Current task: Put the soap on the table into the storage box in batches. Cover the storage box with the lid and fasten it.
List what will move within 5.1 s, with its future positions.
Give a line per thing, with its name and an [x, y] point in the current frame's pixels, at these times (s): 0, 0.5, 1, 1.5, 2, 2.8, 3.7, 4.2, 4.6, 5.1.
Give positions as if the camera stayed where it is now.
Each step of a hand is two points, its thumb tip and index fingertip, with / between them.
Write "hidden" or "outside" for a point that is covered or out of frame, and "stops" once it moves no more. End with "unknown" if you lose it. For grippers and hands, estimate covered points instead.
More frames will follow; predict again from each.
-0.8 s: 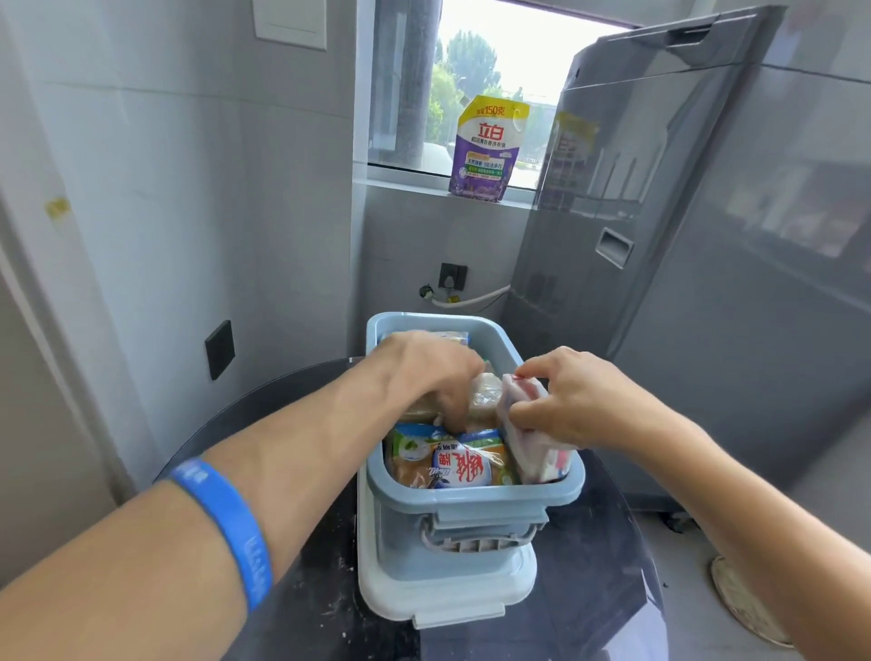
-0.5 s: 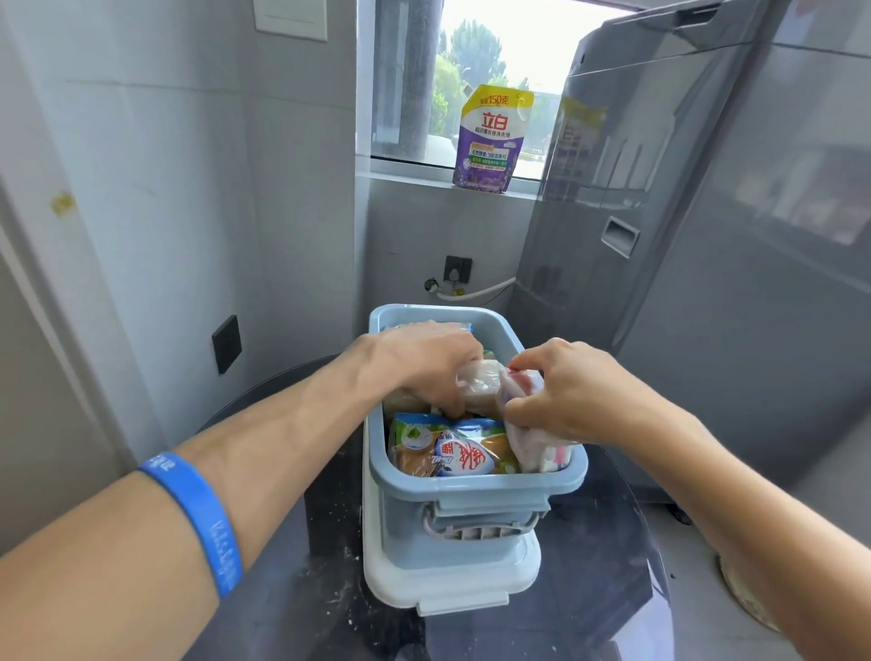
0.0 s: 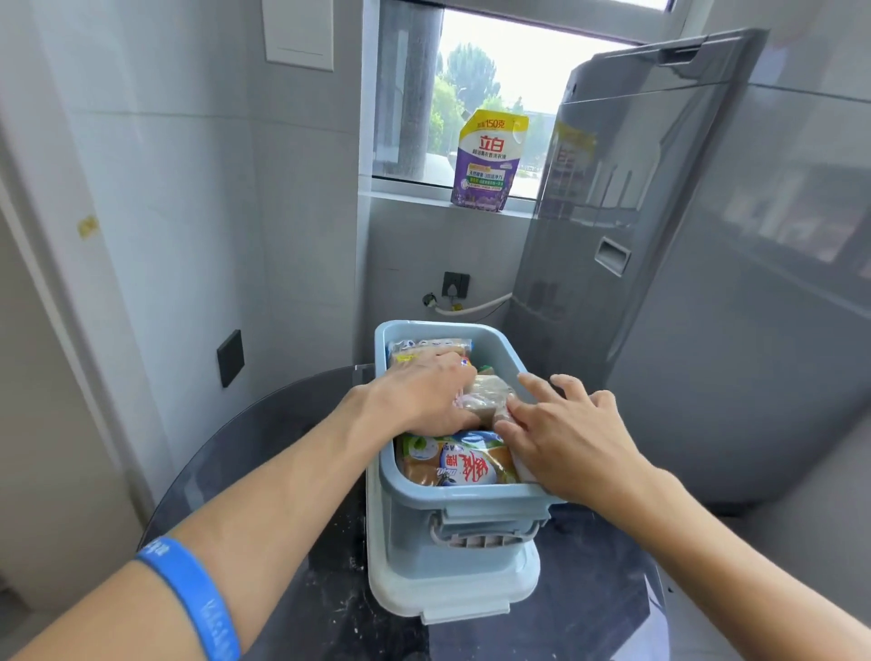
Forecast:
light blue storage box: [463, 457] [460, 460] [457, 459] [365, 468] [323, 458] [358, 451] [380, 494] [404, 491] [434, 495] [435, 492]
white lid with gray handle: [453, 589] [453, 589] [453, 589] [453, 589] [463, 510] [609, 339] [394, 401] [410, 402] [445, 403] [445, 403]
beige soap in clear plastic wrap: [476, 395] [328, 480] [328, 480] [328, 480] [328, 480] [328, 480] hidden hidden hidden hidden
left hand: [482, 416]/[464, 396] [425, 419]/[403, 363] [385, 469]/[407, 414] [278, 492]/[316, 433] [462, 451]/[416, 414] [376, 495]/[395, 467] [268, 383]/[257, 367] [286, 391]/[300, 399] [322, 368]/[323, 361] [322, 368]/[303, 376]
right hand: [501, 414]/[506, 410] [524, 427]/[528, 401] [540, 473]/[530, 461] [432, 477]/[415, 452] [486, 515]/[509, 523] [652, 390]/[664, 378] [437, 342]/[446, 308] [500, 399]/[499, 408] [541, 395]/[573, 376] [547, 419]/[548, 386]

